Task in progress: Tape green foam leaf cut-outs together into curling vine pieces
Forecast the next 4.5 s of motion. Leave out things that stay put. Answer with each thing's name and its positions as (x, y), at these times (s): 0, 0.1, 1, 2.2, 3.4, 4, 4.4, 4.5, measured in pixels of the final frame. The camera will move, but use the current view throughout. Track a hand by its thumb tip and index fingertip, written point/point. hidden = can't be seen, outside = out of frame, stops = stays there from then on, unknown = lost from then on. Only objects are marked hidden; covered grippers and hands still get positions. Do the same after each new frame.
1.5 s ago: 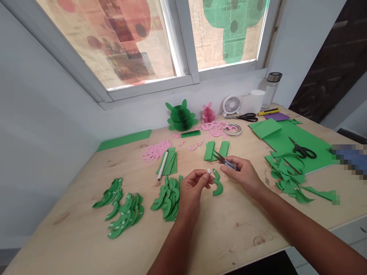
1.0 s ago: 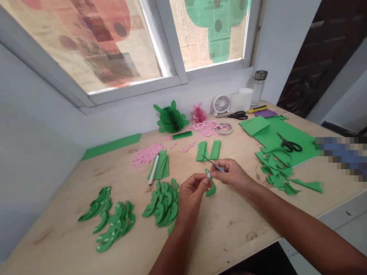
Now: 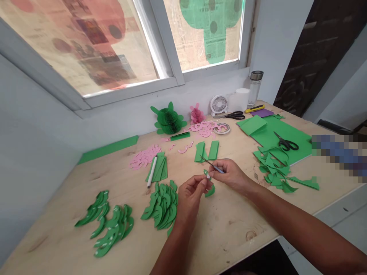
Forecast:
blue-handled thread snips: (214, 167) (214, 167) (211, 171) (202, 174) stops
small white tape piece: (208, 176) (208, 177) (206, 179) (191, 171) stops
left hand: (208, 180)/(210, 180) (207, 180)/(210, 179) (207, 183)/(206, 184) (192, 175)/(191, 174) stops
right hand: (209, 174)/(211, 176) (209, 174)/(211, 177) (206, 179)/(210, 182) (202, 178)/(201, 183) (201, 180)/(198, 184) (201, 180)/(199, 185) (200, 180)/(197, 180) (201, 181)/(197, 180)

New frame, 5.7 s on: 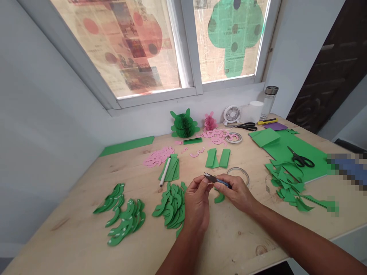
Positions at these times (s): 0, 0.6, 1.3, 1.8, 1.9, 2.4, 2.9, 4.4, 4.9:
blue-handled thread snips: (217, 180) (218, 181) (216, 179) (221, 186) (222, 187) (221, 189) (232, 167) (238, 180) (238, 180)
left hand: (208, 180)/(206, 179) (208, 179)/(207, 179) (202, 177)/(199, 173) (207, 177)/(199, 168) (207, 177)/(200, 169) (207, 179)/(199, 171) (202, 177)/(195, 170) unknown
right hand: (215, 184)/(210, 185) (216, 184)/(212, 185) (216, 183)/(211, 187) (220, 177)/(214, 195) (220, 177)/(214, 196) (220, 180)/(214, 202) (230, 170)/(233, 172) unknown

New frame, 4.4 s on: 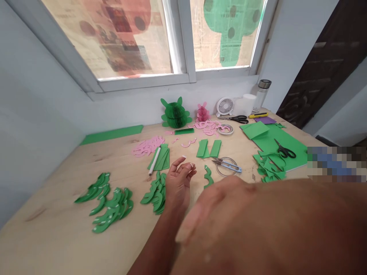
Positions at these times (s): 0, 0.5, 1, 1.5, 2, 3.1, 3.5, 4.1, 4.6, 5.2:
small white tape piece: hidden hidden (193, 166) (196, 166) (200, 166) (207, 167) (207, 170) (206, 172) (204, 177) (205, 178)

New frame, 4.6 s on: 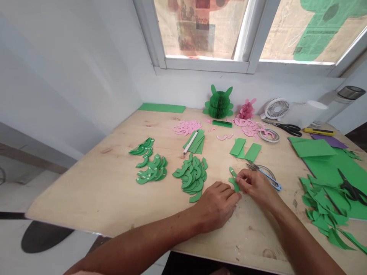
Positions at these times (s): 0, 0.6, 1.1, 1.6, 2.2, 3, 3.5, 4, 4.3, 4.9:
left hand: (235, 205)/(238, 201) (236, 211)/(242, 202) (235, 210)/(241, 202) (235, 209)/(242, 200) (236, 210)/(244, 198) (235, 210)/(244, 196) (235, 209)/(244, 197) (236, 210)/(245, 196) (237, 212)/(245, 197) (238, 215)/(246, 200)

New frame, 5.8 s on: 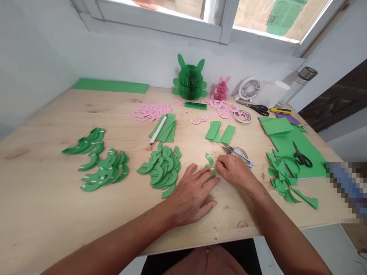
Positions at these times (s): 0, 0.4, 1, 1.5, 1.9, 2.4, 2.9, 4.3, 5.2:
left hand: (215, 203)/(222, 183) (213, 202)/(220, 184) (213, 203)/(219, 183) (213, 202)/(219, 184) (213, 202)/(219, 183) (213, 201)/(218, 182) (213, 201)/(218, 183) (212, 200)/(218, 183) (211, 196)/(217, 186)
right hand: (219, 163)/(219, 171) (219, 164)/(215, 169) (219, 166)/(216, 170) (218, 168)/(214, 170) (219, 171)/(214, 172) (217, 171)/(213, 171) (217, 171)/(212, 174) (218, 174)/(211, 172) (221, 178)/(212, 171)

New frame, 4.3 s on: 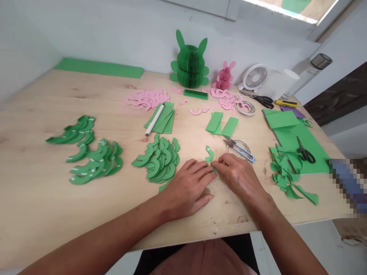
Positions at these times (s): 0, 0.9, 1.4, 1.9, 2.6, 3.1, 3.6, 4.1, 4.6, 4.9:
small white tape piece: hidden hidden (211, 173) (212, 178) (213, 178) (218, 176) (223, 170) (221, 170) (217, 167) hidden
left hand: (213, 196)/(219, 179) (211, 192)/(218, 182) (208, 177)/(212, 175) (208, 181)/(212, 182) (209, 178)/(213, 182) (205, 173)/(210, 171) (205, 176)/(206, 175) (204, 177)/(208, 176) (205, 173)/(206, 173) (206, 169)/(201, 164)
right hand: (219, 169)/(211, 166) (223, 173)/(213, 166) (217, 176)/(211, 172) (215, 178)/(214, 180) (217, 180)/(216, 183) (220, 178)/(219, 181) (224, 170)/(224, 172) stops

